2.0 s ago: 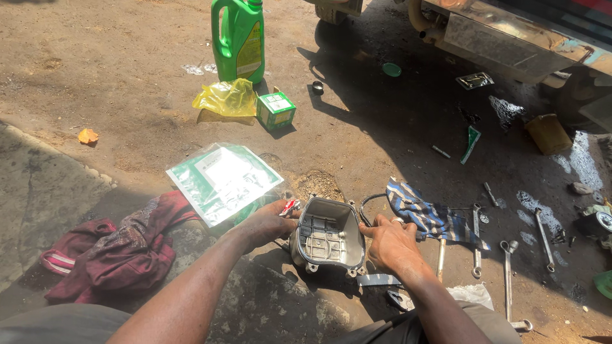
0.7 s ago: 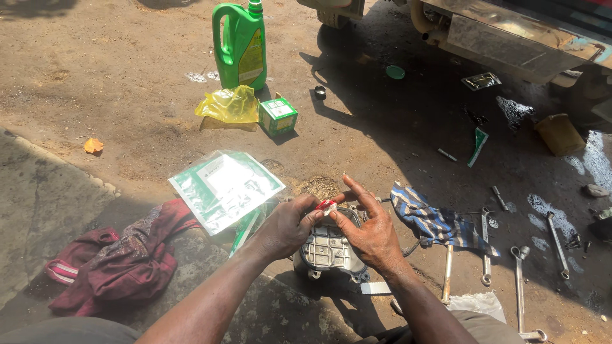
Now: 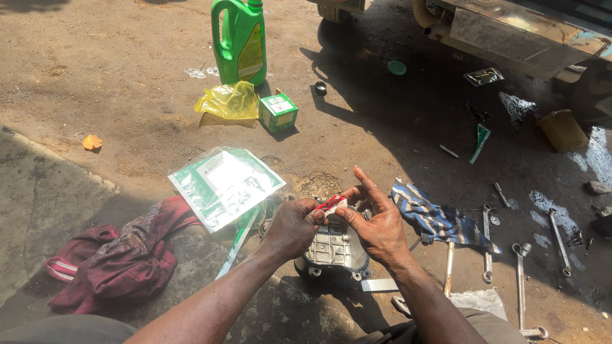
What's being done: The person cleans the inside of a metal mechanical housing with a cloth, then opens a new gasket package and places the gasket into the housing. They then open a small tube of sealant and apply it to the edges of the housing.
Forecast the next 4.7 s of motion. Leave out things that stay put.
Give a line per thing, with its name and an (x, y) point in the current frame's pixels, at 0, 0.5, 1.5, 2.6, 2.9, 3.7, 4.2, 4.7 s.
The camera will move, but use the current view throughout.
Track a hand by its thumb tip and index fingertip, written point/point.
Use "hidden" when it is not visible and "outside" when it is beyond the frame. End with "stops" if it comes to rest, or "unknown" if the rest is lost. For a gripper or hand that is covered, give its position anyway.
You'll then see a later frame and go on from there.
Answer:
red and white sealant tube: (331, 204) (329, 209) (340, 210) (332, 208) (295, 198) (288, 215) stops
left hand: (323, 211)/(326, 226) (329, 212)/(329, 224) (339, 216)/(338, 212) (330, 217)/(329, 204) (310, 216)/(294, 200) (298, 244)/(283, 211) stops
right hand: (338, 215)/(355, 172) (331, 223)/(349, 174) (346, 218)/(367, 175) (339, 217)/(335, 201) (378, 215)/(362, 196) (369, 233)/(352, 209) (364, 224)/(356, 196) (347, 241)/(357, 208)

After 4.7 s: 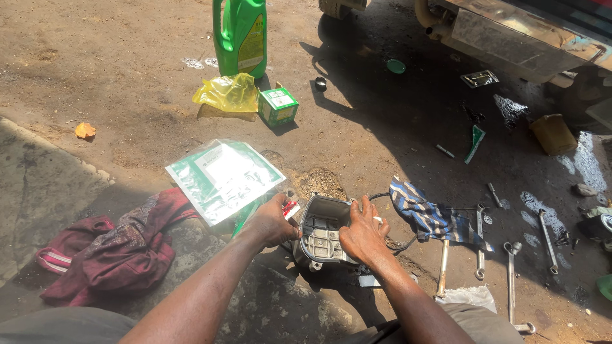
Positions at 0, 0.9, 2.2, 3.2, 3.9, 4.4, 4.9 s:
right hand: (348, 235)/(358, 203) (347, 227)/(336, 197) (323, 229)/(317, 195) (334, 229)/(328, 195) (368, 243)/(365, 221) (367, 257)/(364, 220) (335, 224)/(329, 204)

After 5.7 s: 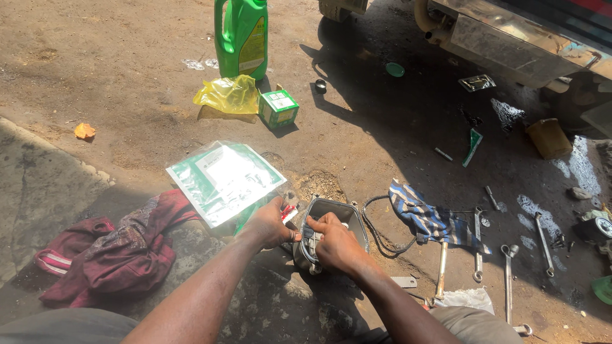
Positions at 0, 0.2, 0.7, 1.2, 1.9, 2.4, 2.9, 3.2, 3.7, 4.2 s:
left hand: (303, 241)/(284, 209) (303, 240)/(283, 207) (301, 242)/(283, 210) (296, 237)/(282, 209) (295, 236)/(285, 211) (294, 236)/(285, 211) (296, 233)/(285, 212) stops
right hand: (325, 243)/(309, 222) (332, 240)/(319, 214) (330, 262)/(301, 229) (345, 288)/(313, 266) (367, 294)/(348, 263) (347, 284)/(322, 262) (355, 308)/(351, 266) (373, 303)/(371, 262) (378, 284)/(372, 241) (391, 223)/(389, 196)

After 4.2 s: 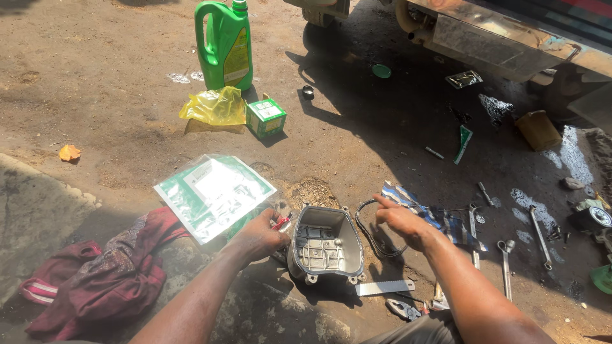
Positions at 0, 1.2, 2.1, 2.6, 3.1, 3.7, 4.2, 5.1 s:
metal housing: (326, 245) (326, 245) (326, 245) (326, 245) (326, 245) (326, 245) (326, 245) (333, 229)
blue striped cloth: (430, 214) (386, 207) (395, 207) (392, 209) (400, 210) (395, 210) (398, 215) (402, 207)
right hand: (382, 227)/(379, 199) (384, 206)/(386, 209) (395, 213)/(397, 215) (386, 214)/(388, 218) (389, 215)/(390, 221) (390, 216)/(391, 222) (399, 194)/(399, 196) (362, 252)/(352, 230)

